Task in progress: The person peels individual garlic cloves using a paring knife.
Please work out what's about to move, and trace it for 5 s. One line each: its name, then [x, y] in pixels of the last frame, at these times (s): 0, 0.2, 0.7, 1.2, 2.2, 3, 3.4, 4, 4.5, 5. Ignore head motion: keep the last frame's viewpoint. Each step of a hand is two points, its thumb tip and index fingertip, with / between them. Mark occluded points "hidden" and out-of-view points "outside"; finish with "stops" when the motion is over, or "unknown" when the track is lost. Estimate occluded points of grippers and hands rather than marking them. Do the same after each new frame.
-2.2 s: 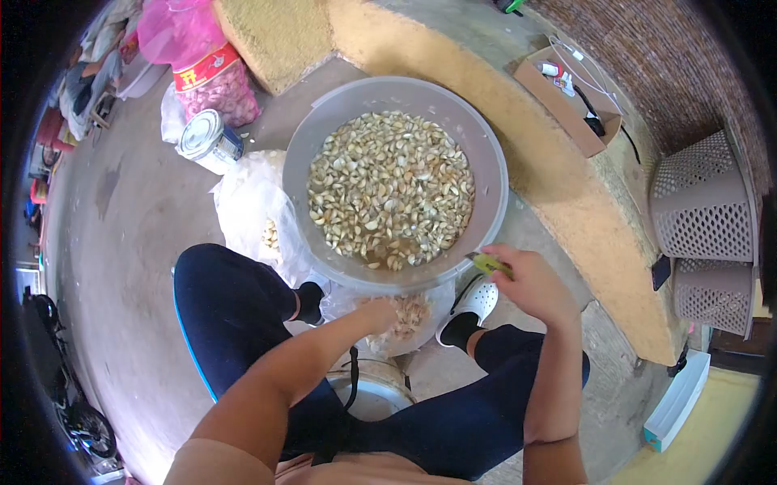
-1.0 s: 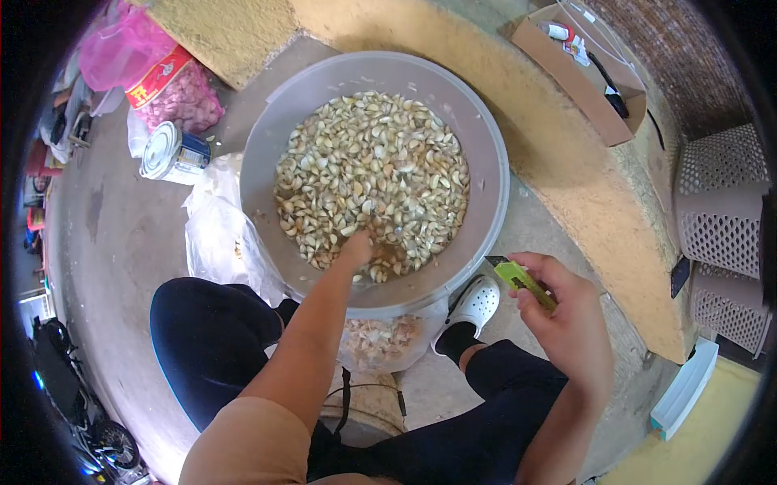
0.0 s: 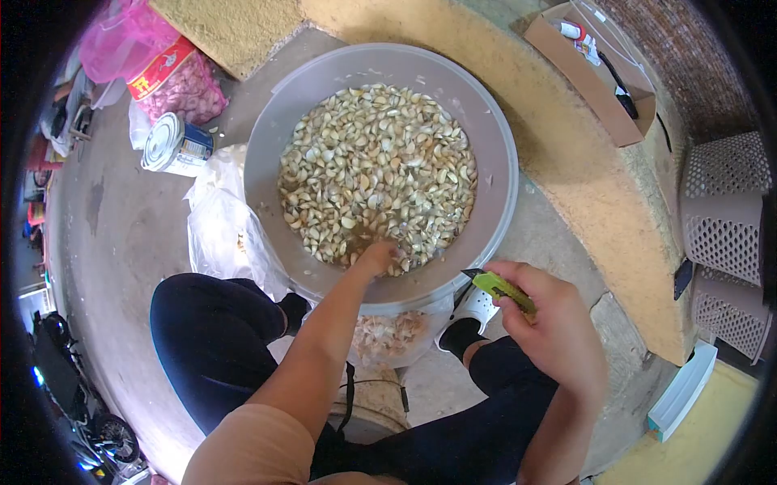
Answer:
green utility knife: [498, 287] [496, 287] [491, 286] [491, 270] [427, 373] [394, 375] [399, 359] [411, 345] [418, 326] [388, 342]
handful of garlic cloves: hidden hidden [400, 259] [397, 245] [336, 367] [317, 377] [303, 366] [316, 353] [330, 349] [325, 331]
garlic clove: hidden hidden hidden hidden [388, 333] [357, 368] [365, 357] [375, 339] [384, 326] [367, 294]
left hand: [390, 257]/[397, 254] [394, 263]/[399, 260] [392, 273]/[393, 265] [403, 225]/[409, 234] [359, 346]/[385, 317] [349, 387]/[364, 369] [352, 374]/[366, 361] [357, 342]/[371, 341] [366, 323]/[379, 322] [348, 282]/[356, 303]
right hand: [511, 302]/[499, 272] [508, 301]/[496, 271] [501, 301]/[491, 269] [495, 291]/[495, 267] [365, 359]/[406, 324] [354, 393]/[389, 365] [367, 372]/[392, 353] [373, 355]/[407, 337] [383, 335]/[415, 327] [354, 347]/[396, 336]

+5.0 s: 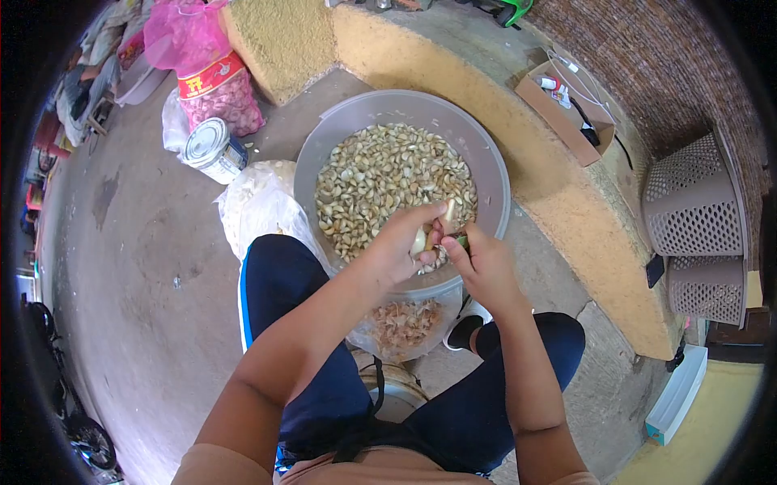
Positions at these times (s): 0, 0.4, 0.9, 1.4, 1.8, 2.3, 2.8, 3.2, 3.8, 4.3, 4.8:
green utility knife: [461, 242] [470, 255] [492, 330] [491, 278] [489, 249] [494, 248] [498, 264] [503, 259] [504, 241] [505, 260] [496, 264]
handful of garlic cloves: [420, 242] [414, 235] [414, 250] [426, 254] [437, 237] [439, 238] [434, 240] [434, 257] [434, 250] [433, 236] [443, 250]
garlic clove: [450, 213] [443, 200] [446, 224] [456, 229] [461, 233] [464, 236] [463, 242] [464, 238] stops
left hand: [441, 206]/[442, 221] [428, 196]/[444, 200] [435, 220]/[453, 223] [448, 231]/[461, 225] [455, 247]/[459, 234] [461, 249]/[461, 228] [455, 249]/[462, 243] [459, 243]/[463, 242] [456, 242]/[463, 237] [453, 248]/[457, 231] [453, 264]/[460, 237]
right hand: [445, 242]/[462, 245] [452, 257]/[469, 262] [432, 338]/[441, 327] [469, 258]/[466, 252] [471, 246]/[476, 245] [474, 248]/[483, 251] [476, 248]/[476, 245] [479, 244]/[480, 243] [486, 234]/[489, 231] [490, 233]/[488, 232] [472, 242]/[469, 243]

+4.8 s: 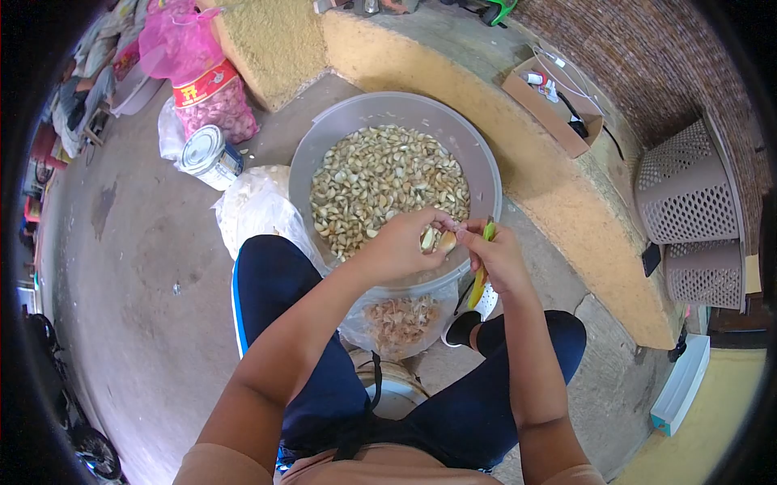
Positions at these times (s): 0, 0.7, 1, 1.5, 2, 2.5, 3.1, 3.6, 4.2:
green utility knife: [484, 252] [458, 276] [419, 303] [470, 244] [481, 250] [475, 259] [474, 277] [477, 276] [458, 283]
handful of garlic cloves: [432, 240] [405, 227] [401, 232] [422, 241] [420, 225] [417, 219] [408, 217] [400, 235] [390, 257]
garlic clove: [449, 226] [431, 202] [431, 207] [443, 224] [452, 228] [446, 235] [461, 233] [456, 237] [427, 253]
left hand: [442, 253]/[448, 227] [425, 202]/[430, 197] [420, 196]/[429, 205] [438, 218]/[439, 221] [437, 230]/[437, 222] [434, 225]/[431, 224] [425, 218]/[427, 221] [426, 317]/[424, 315] [409, 256]/[408, 246]
right hand: [459, 231]/[458, 233] [445, 287]/[450, 280] [419, 314]/[425, 305] [443, 232]/[450, 226] [456, 234]/[459, 228] [451, 242]/[446, 228] [468, 230]/[455, 227] [464, 237]/[452, 232] [434, 256]/[424, 246]

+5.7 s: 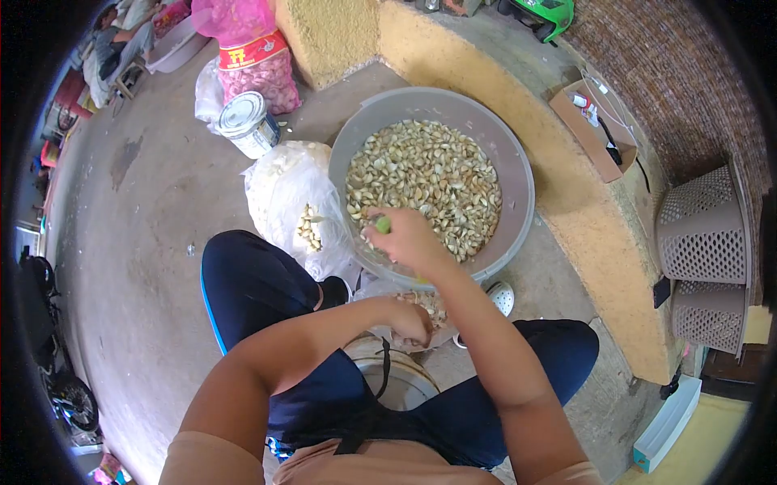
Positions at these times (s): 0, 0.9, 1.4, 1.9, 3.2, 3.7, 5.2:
green utility knife: [384, 227] [526, 258] [521, 259] [516, 255] [527, 274] [520, 281] [513, 285]
handful of garlic cloves: hidden [473, 250] [473, 254] [475, 255] [479, 235] [469, 226] [451, 228]
left hand: [420, 345]/[420, 347] [508, 231]/[506, 238] [509, 237]/[504, 244] [506, 227]/[503, 235] [507, 245]/[502, 240] [492, 236]/[490, 235] [475, 230]/[471, 231]
right hand: [368, 233]/[375, 216] [512, 257]/[514, 249] [499, 259]/[515, 256] [496, 252]/[515, 256] [513, 247]/[513, 235] [506, 258]/[502, 242] [503, 263]/[490, 241]

